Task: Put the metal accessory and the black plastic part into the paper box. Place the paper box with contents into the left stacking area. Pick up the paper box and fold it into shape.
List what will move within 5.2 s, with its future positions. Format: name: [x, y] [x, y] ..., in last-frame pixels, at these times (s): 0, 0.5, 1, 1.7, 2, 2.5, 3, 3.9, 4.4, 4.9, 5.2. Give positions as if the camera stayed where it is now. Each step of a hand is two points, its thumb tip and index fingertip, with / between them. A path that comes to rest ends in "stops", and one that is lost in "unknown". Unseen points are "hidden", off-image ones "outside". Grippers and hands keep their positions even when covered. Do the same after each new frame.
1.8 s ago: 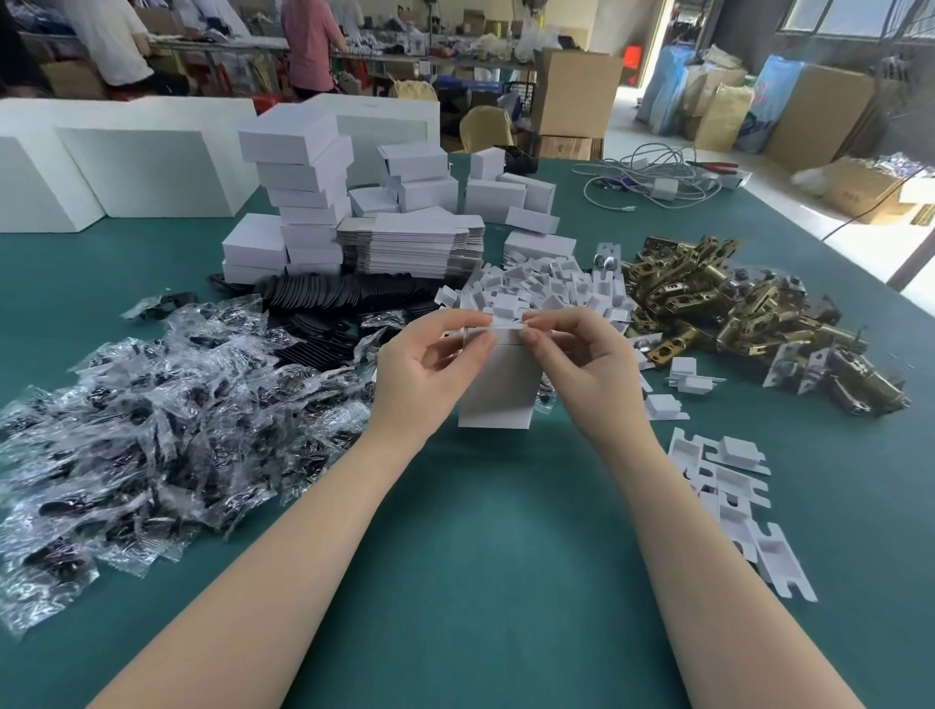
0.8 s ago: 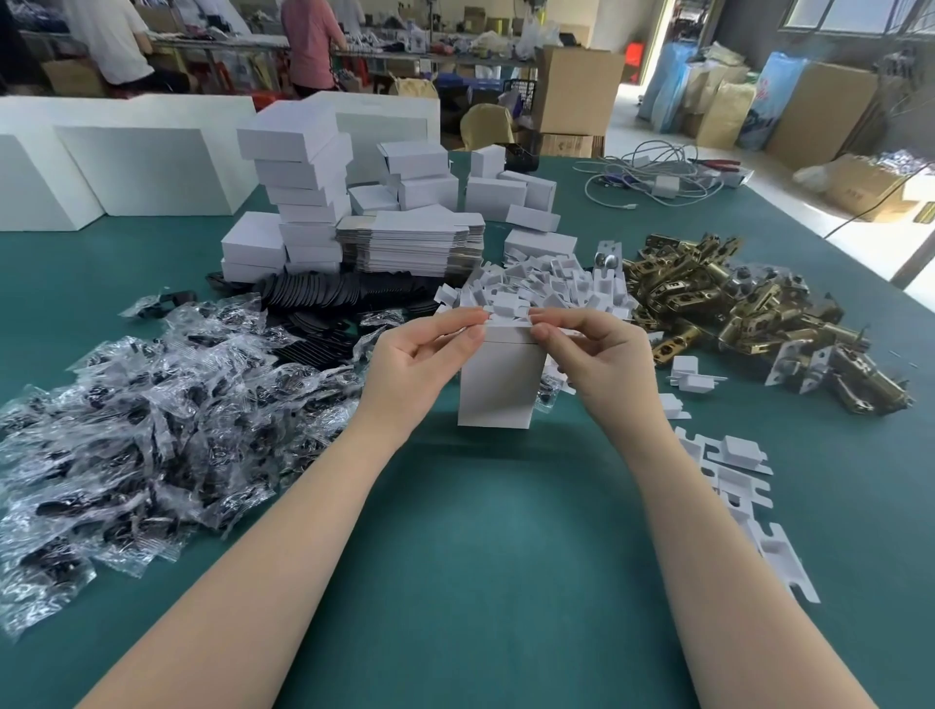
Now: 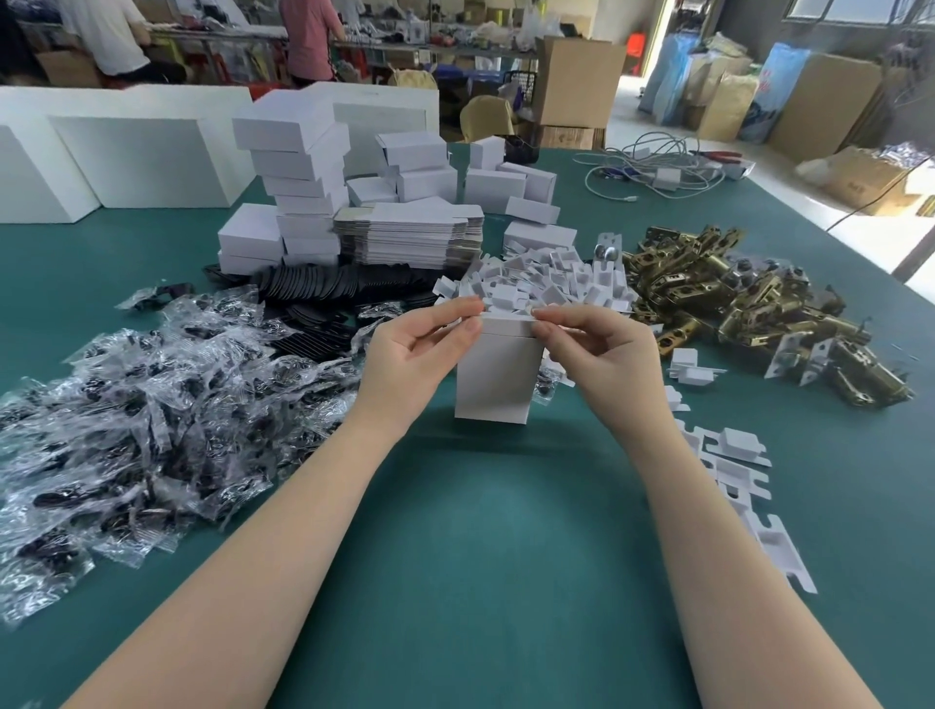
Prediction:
closed white paper box: [495, 371] [497, 374] [495, 373] [439, 315] [94, 63] [234, 203] [243, 206] stops
foldable white paper box: [422, 211] [422, 211] [422, 211] [422, 211] [422, 211] [422, 211] [422, 211] [428, 209] [464, 156] [489, 311] [480, 295]
left hand: [474, 320]/[482, 296] [474, 329]/[484, 314] [480, 341]/[498, 322] [416, 276]/[423, 233] [95, 113]/[114, 115] [227, 208]/[203, 221] [143, 143]/[104, 132] [373, 236]/[391, 213] [430, 178]/[440, 190] [455, 355]/[459, 325] [473, 342]/[494, 323]
right hand: [534, 329]/[536, 315] [534, 335]/[533, 326] [519, 361]/[516, 322] [493, 426]/[506, 341] [494, 416]/[498, 357] [499, 415]/[495, 383] [501, 410]/[496, 379] [499, 401]/[490, 382] [502, 395]/[493, 378] [505, 405]/[507, 378] [488, 394]/[472, 332]

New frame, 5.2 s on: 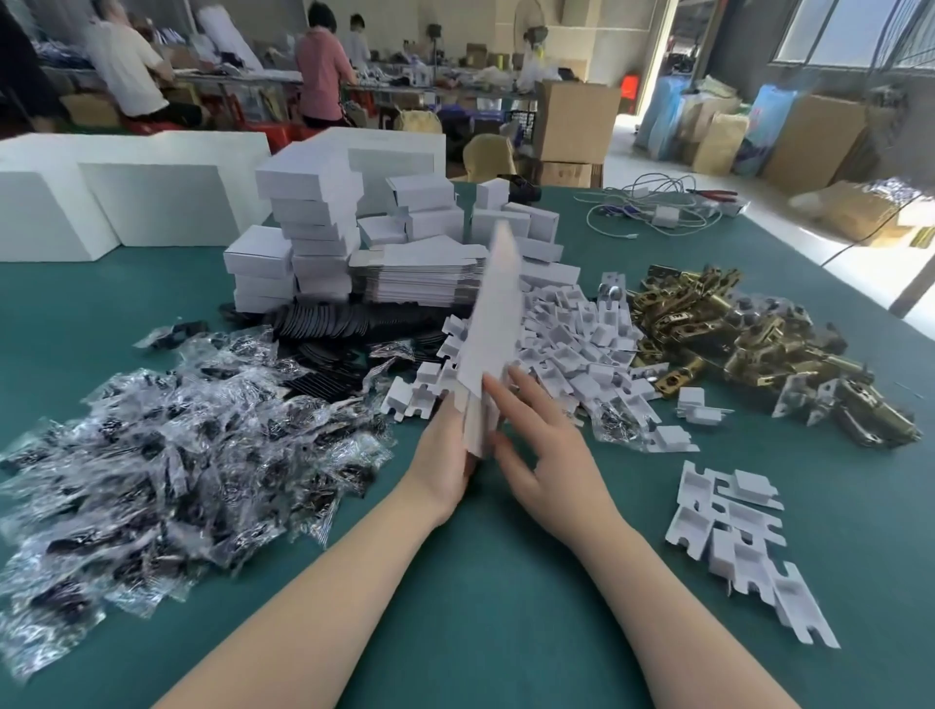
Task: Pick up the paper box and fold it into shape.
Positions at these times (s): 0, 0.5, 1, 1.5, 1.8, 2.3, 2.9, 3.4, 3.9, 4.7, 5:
foldable white paper box: [489, 336] [518, 367] [516, 360] [509, 353] [523, 364] [536, 363] [514, 371] [523, 404] [526, 415] [519, 363] [530, 346]
left hand: [483, 383]/[504, 364] [499, 417]/[519, 382] [496, 419]/[505, 380] [486, 403]/[483, 353] [493, 418]/[500, 350] [513, 428]/[502, 349] [495, 393]/[492, 365] [498, 399]/[508, 404] [490, 388]/[472, 424] [494, 384]/[462, 343] [510, 417]/[491, 356]
right hand: [498, 434]/[482, 375] [504, 421]/[542, 362] [509, 411]/[539, 364] [508, 417]/[529, 365] [554, 421]/[568, 367] [555, 399]/[549, 358] [545, 379]/[525, 373] [555, 377]/[558, 425] [570, 378]/[567, 422] [552, 385]/[542, 411] [532, 398]/[536, 371]

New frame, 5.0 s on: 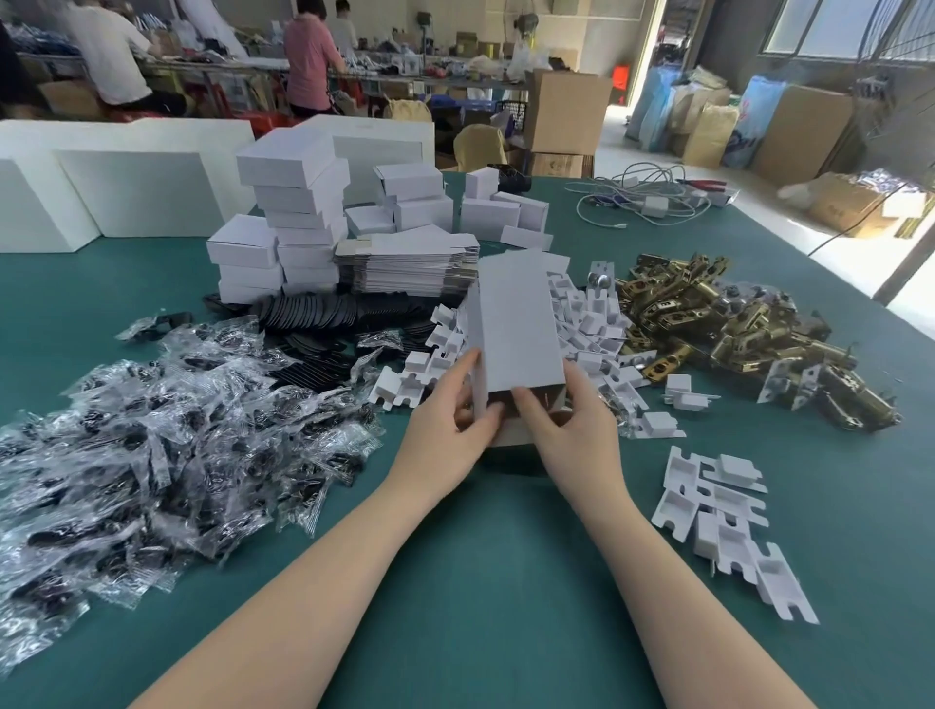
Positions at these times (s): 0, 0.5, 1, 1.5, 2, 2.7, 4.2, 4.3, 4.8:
foldable white paper box: [519, 333] [517, 364] [505, 371] [502, 374] [497, 366] [509, 368] [499, 344] stops
left hand: [499, 405]/[479, 345] [476, 388]/[493, 359] [476, 399]/[482, 359] [487, 393]/[487, 377] [479, 388]/[477, 358] [492, 387]/[501, 380] [485, 404]/[483, 349] [485, 401]/[483, 348] [497, 399]/[484, 344]
right hand: [521, 386]/[525, 359] [509, 394]/[530, 351] [521, 410]/[526, 363] [519, 394]/[537, 381] [515, 414]/[510, 400] [534, 374]/[532, 386] [525, 393]/[535, 352] [527, 391]/[537, 351] [531, 380]/[557, 355]

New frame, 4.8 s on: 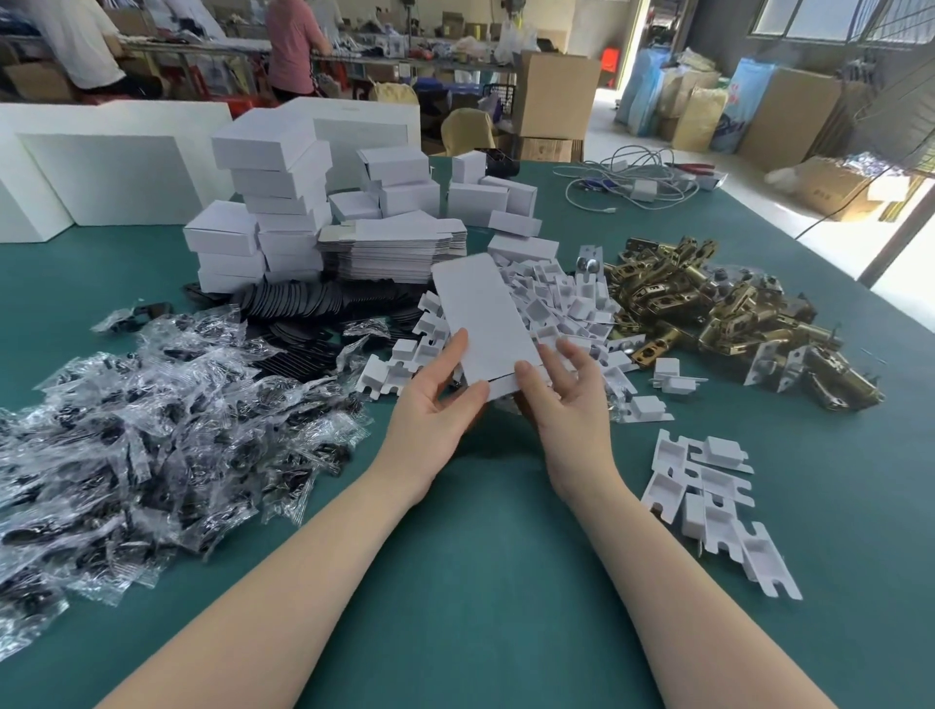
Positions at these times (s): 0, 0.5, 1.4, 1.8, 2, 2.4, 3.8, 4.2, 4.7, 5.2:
foldable white paper box: [485, 325] [457, 387] [442, 402] [433, 394] [431, 384] [427, 381] [445, 384] [503, 338] [508, 363] [484, 375]
left hand: [484, 385]/[470, 330] [498, 436]/[487, 327] [506, 423]/[474, 345] [494, 413]/[462, 338] [491, 400]/[436, 323] [484, 406]/[435, 325] [494, 394]/[476, 326] [452, 347]/[463, 324] [491, 399]/[486, 359] [459, 363]/[456, 313]
right hand: [517, 366]/[544, 340] [510, 380]/[526, 337] [513, 365]/[508, 335] [498, 381]/[501, 331] [500, 369]/[494, 336] [501, 374]/[497, 339] [478, 386]/[487, 351] [509, 394]/[522, 347] [521, 360]/[539, 328] [505, 369]/[537, 315]

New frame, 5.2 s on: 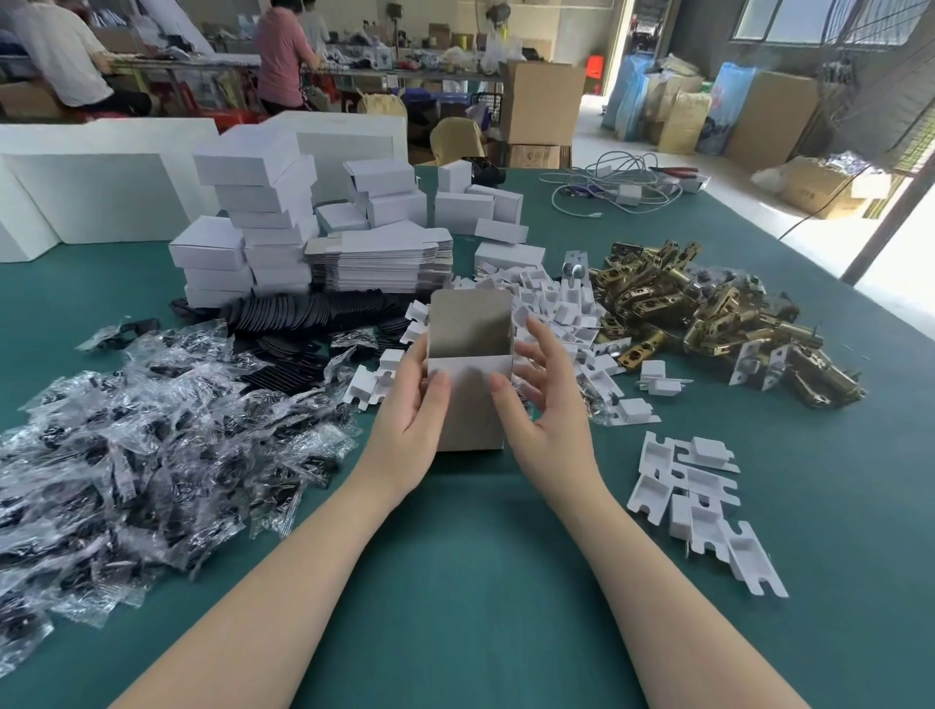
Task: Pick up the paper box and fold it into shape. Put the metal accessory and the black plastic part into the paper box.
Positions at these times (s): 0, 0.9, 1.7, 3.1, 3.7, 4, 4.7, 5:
foldable white paper box: [470, 383] [476, 376] [480, 373] [479, 371] [480, 370] [482, 369] [482, 372] [488, 374]
brass door latch: [640, 351] [640, 351] [640, 351] [615, 342] [636, 308] [628, 303] [482, 249] [471, 282]
left hand: [445, 371]/[441, 322] [465, 405]/[459, 360] [469, 406]/[463, 361] [469, 404]/[465, 357] [471, 403]/[467, 355] [472, 401]/[467, 354] [471, 408]/[466, 362] [472, 411]/[466, 359]
right hand: [490, 376]/[520, 322] [557, 346]/[557, 321] [731, 327]/[749, 303] [637, 367]/[611, 352] [664, 305]/[649, 292] [657, 301]/[661, 302] [531, 212]/[508, 173] [484, 243]/[470, 209]

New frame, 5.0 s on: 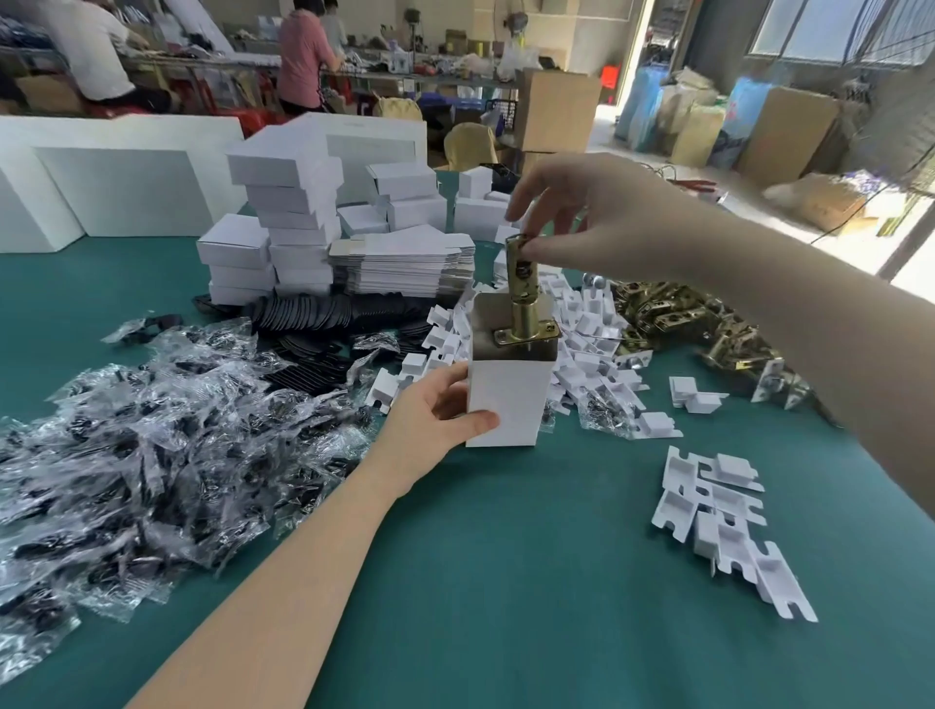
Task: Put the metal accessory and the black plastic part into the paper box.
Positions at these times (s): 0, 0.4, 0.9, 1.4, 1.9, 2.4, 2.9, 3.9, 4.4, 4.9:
white plastic strike insert: [682, 389] [682, 389] [682, 389] [681, 384] [712, 421] [704, 414] [577, 273] hidden hidden hidden
flat black plastic part: hidden hidden hidden hidden hidden hidden hidden hidden [325, 348] [312, 326]
left hand: [495, 419]/[489, 366] [496, 415]/[495, 362] [494, 415]/[492, 363] [493, 418]/[490, 363] [492, 417]/[489, 365] [494, 415]/[490, 363] [495, 416]/[494, 363] [462, 344]/[454, 311] [326, 346]/[314, 340] [305, 330]/[303, 324]
right hand: [519, 252]/[507, 217] [505, 256]/[490, 226] [530, 304]/[521, 272] [660, 385]/[669, 371] [681, 382]/[692, 358] [698, 421]/[706, 396] [573, 276]/[582, 231] [491, 394]/[534, 352] [491, 413]/[516, 369] [490, 413]/[518, 371]

